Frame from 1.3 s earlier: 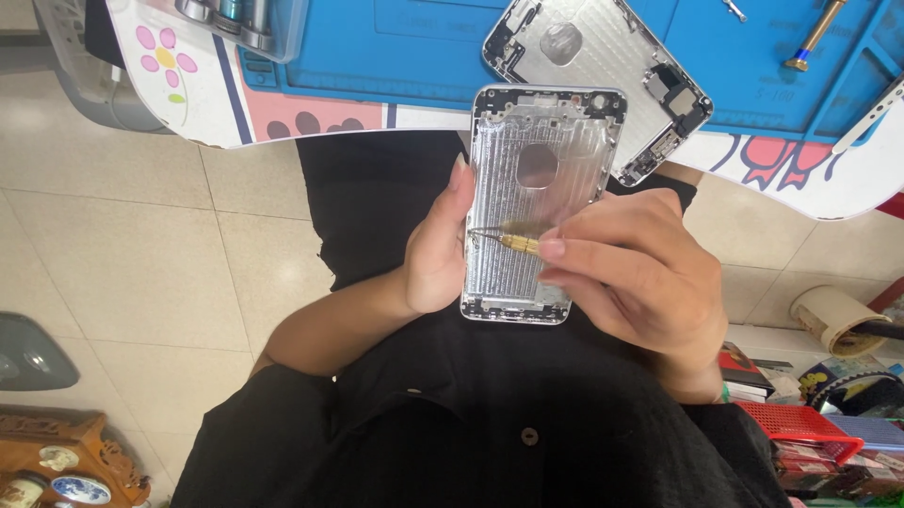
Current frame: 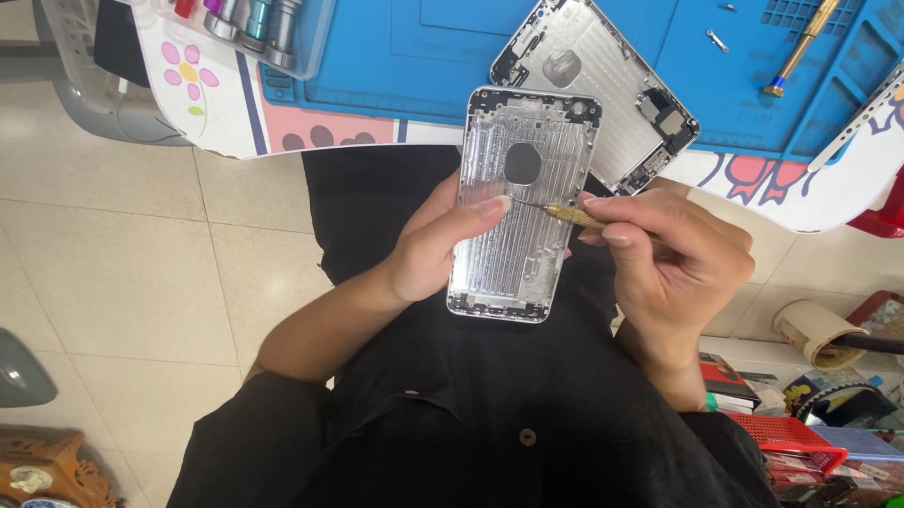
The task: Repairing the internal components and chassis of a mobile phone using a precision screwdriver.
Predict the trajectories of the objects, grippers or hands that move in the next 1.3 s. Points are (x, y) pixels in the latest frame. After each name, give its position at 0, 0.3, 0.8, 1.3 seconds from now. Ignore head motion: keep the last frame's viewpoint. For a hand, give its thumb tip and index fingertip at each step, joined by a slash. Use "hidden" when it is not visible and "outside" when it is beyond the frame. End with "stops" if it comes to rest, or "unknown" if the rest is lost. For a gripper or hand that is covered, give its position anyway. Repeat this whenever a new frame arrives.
silver phone back housing: (521, 205) (527, 211) (444, 134) (418, 90)
gold-handled precision tweezers: (576, 216) (586, 209) (614, 218) (605, 221)
left hand: (494, 205)/(539, 165) (506, 223)/(536, 176) (416, 121)/(442, 74) (373, 63)/outside
right hand: (601, 211)/(602, 201) (612, 201)/(609, 197) (651, 220)/(638, 207) (636, 219)/(628, 210)

